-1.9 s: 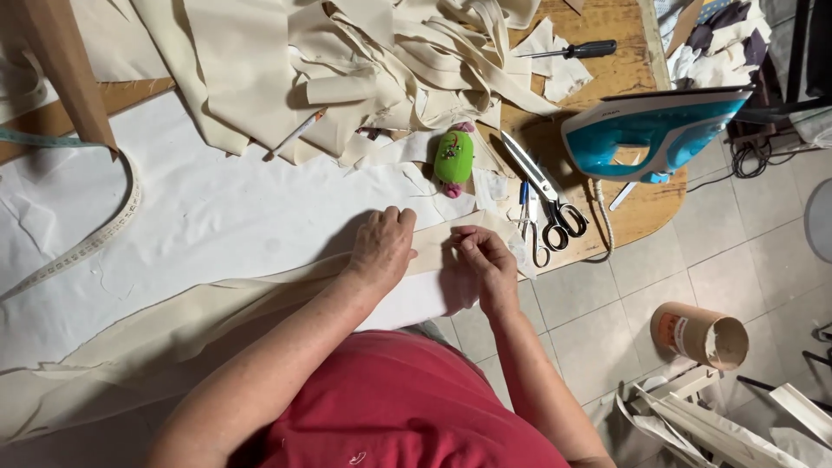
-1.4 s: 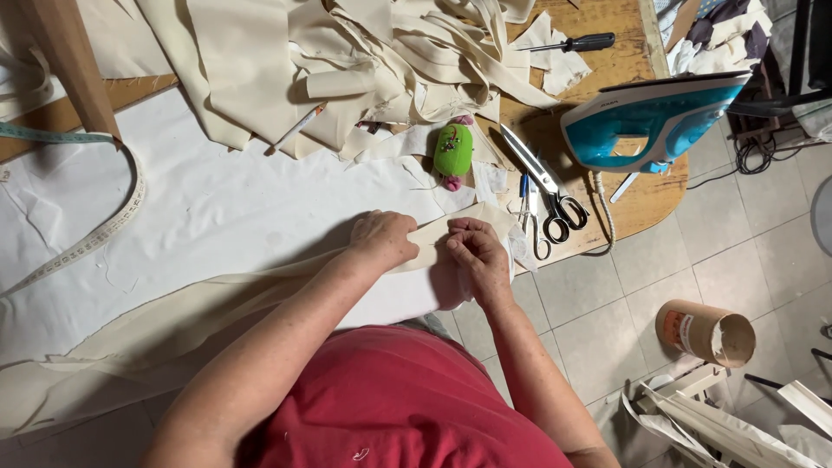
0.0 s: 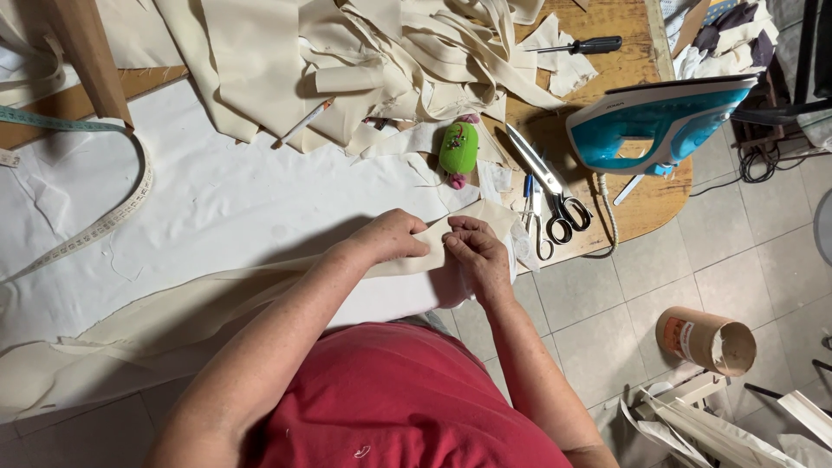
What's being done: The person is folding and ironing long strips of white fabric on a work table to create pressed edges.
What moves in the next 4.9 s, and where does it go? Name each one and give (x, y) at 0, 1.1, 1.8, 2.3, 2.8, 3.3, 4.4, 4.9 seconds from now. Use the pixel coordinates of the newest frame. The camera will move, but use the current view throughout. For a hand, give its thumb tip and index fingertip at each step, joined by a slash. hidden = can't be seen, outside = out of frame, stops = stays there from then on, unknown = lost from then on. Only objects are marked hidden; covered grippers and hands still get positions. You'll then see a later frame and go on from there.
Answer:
long cream fabric strip: (208, 302) (212, 302) (223, 299) (209, 308) (209, 304) (191, 302) (214, 292) (215, 298)
left hand: (418, 251)/(418, 253) (424, 254)/(426, 247) (395, 247)/(398, 217) (191, 340)/(133, 301) (173, 353)/(130, 301) (113, 352)/(109, 336) (201, 310)/(189, 305) (203, 325)/(190, 318)
right hand: (447, 239)/(446, 240) (446, 244)/(442, 241) (521, 228)/(526, 219) (526, 225)/(530, 221) (495, 232)/(493, 218) (383, 255)/(380, 252) (277, 295)/(277, 286) (402, 276)/(390, 263)

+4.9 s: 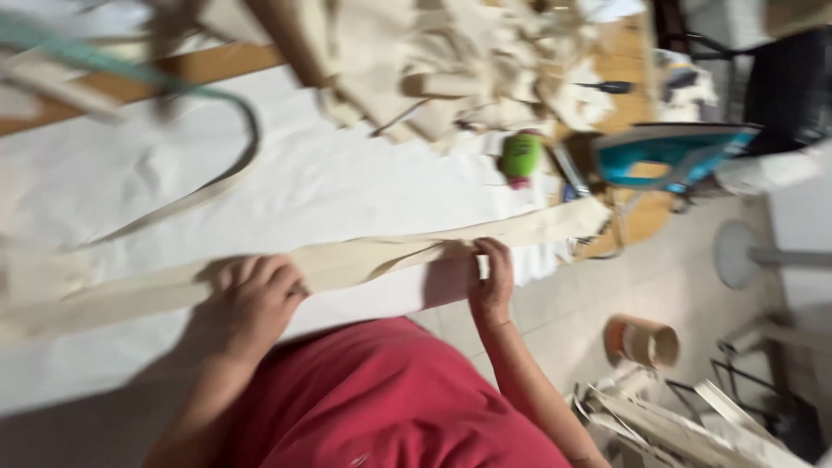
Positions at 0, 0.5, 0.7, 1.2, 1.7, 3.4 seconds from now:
left hand: (302, 292)/(293, 284) (286, 288)/(286, 288) (272, 285)/(288, 290) (286, 293)/(288, 289) (303, 290)/(302, 276) (566, 356)/(544, 296)
right hand: (479, 254)/(476, 241) (576, 243)/(587, 237) (576, 240)/(579, 232) (582, 224)/(593, 220) (579, 216)/(588, 193) (632, 243)/(629, 227)

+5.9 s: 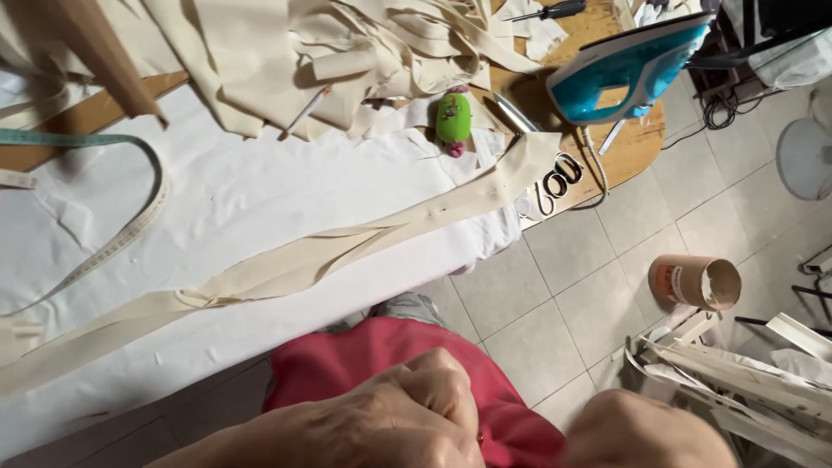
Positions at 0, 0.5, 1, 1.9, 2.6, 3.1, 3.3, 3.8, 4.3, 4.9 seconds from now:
long cream fabric strip: (254, 278) (254, 278) (254, 278) (269, 272) (260, 269) (262, 266) (260, 267) (261, 265) (258, 264) (263, 307)
slim all-metal scissors: (539, 192) (531, 189) (544, 180) (567, 165) (352, 241) (286, 267) (274, 273) (271, 274) (283, 270) (582, 254)

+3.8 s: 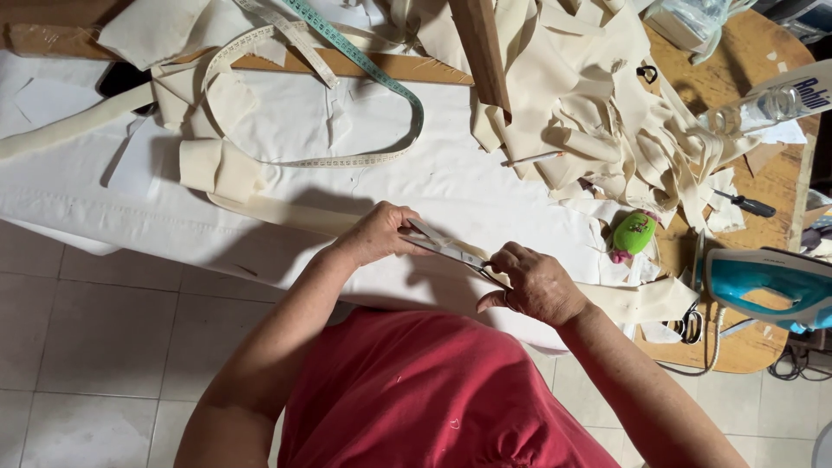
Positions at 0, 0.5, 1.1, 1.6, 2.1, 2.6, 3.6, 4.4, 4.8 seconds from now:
long cream fabric strip: (435, 242) (436, 240) (408, 271) (403, 280) (409, 277) (428, 272) (426, 283) (428, 278) (422, 270)
slim all-metal scissors: (465, 257) (468, 259) (701, 405) (533, 278) (459, 249) (489, 266) (452, 278) (481, 281) (704, 354)
left hand: (433, 255)/(427, 240) (431, 255)/(425, 243) (395, 296)/(392, 283) (370, 296)/(370, 265) (394, 276)/(387, 262) (404, 287)/(404, 269) (411, 283)/(414, 263) (405, 283)/(408, 271) (391, 264)/(403, 256)
right hand: (473, 311)/(490, 269) (480, 304)/(499, 275) (667, 384)/(661, 389) (513, 297)/(523, 277) (439, 274)/(452, 252) (481, 302)/(498, 276) (470, 318)/(474, 271) (477, 316)/(487, 284) (682, 330)/(675, 344)

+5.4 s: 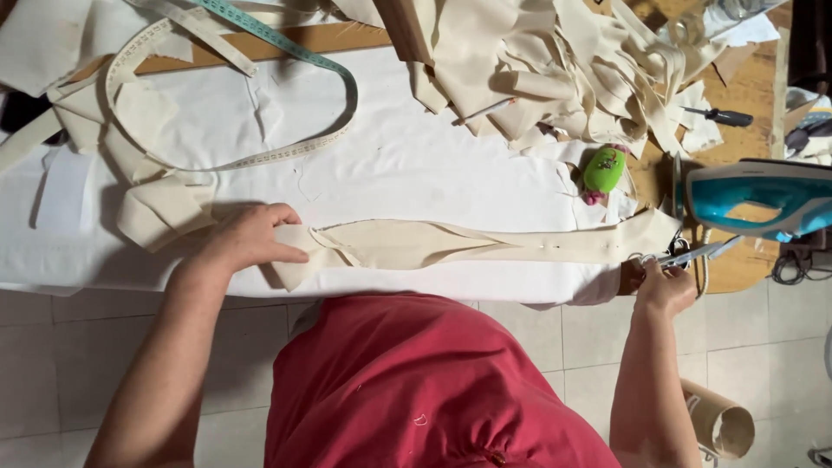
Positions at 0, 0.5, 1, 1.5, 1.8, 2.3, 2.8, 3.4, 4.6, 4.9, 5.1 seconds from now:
long cream fabric strip: (354, 243) (348, 243) (370, 243) (370, 243) (372, 241) (368, 238) (379, 241) (378, 232) (400, 234) (409, 238) (391, 246)
slim all-metal scissors: (685, 256) (688, 259) (511, 102) (517, 105) stops
left hand: (302, 259)/(297, 225) (260, 239)/(259, 217) (369, 277)/(366, 261) (348, 260)/(341, 260) (355, 269)/(343, 253) (356, 265)/(344, 255) (357, 259)/(356, 253) (435, 261)/(431, 263) (459, 274)/(466, 266) (447, 265)/(474, 266) (444, 267)/(471, 264)
right hand: (652, 260)/(656, 271) (653, 261)/(665, 268) (522, 139)/(529, 124) (457, 258)/(450, 250) (450, 260)/(450, 253) (455, 253)/(459, 251) (476, 255)/(474, 247) (494, 260)/(483, 253) (511, 276)/(504, 259) (735, 233)/(786, 250) (756, 214)/(777, 211)

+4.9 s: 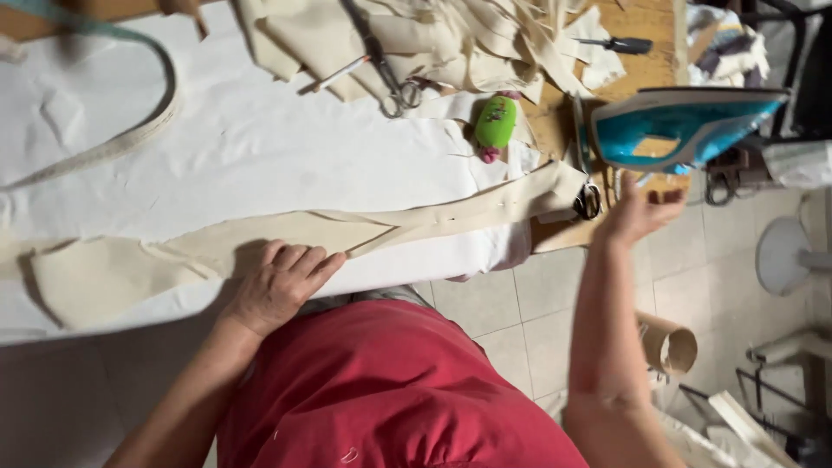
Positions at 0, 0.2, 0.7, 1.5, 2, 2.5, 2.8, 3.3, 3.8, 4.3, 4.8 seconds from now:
long cream fabric strip: (254, 237) (231, 250) (223, 254) (203, 248) (188, 247) (202, 245) stops
teal and white steam iron: (682, 131) (673, 120) (617, 223) (418, 317) (404, 301) (410, 295) (419, 301) (424, 292) (430, 286) (414, 274) (407, 270)
left hand: (311, 259)/(341, 255) (306, 262)/(337, 254) (298, 266)/(328, 263) (299, 252)/(312, 233) (210, 277)/(203, 280) (234, 273)/(216, 282) (230, 254)/(212, 266) (226, 258)/(215, 273) (231, 269)/(224, 276) stops
right hand: (631, 170)/(679, 181) (651, 147)/(670, 140) (607, 236)/(641, 217) (350, 330)/(383, 293) (331, 303)/(356, 274) (328, 302)/(355, 274) (344, 314)/(365, 281) (352, 310)/(368, 273) (355, 306)/(370, 266) (342, 314)/(342, 266) (342, 308)/(331, 263)

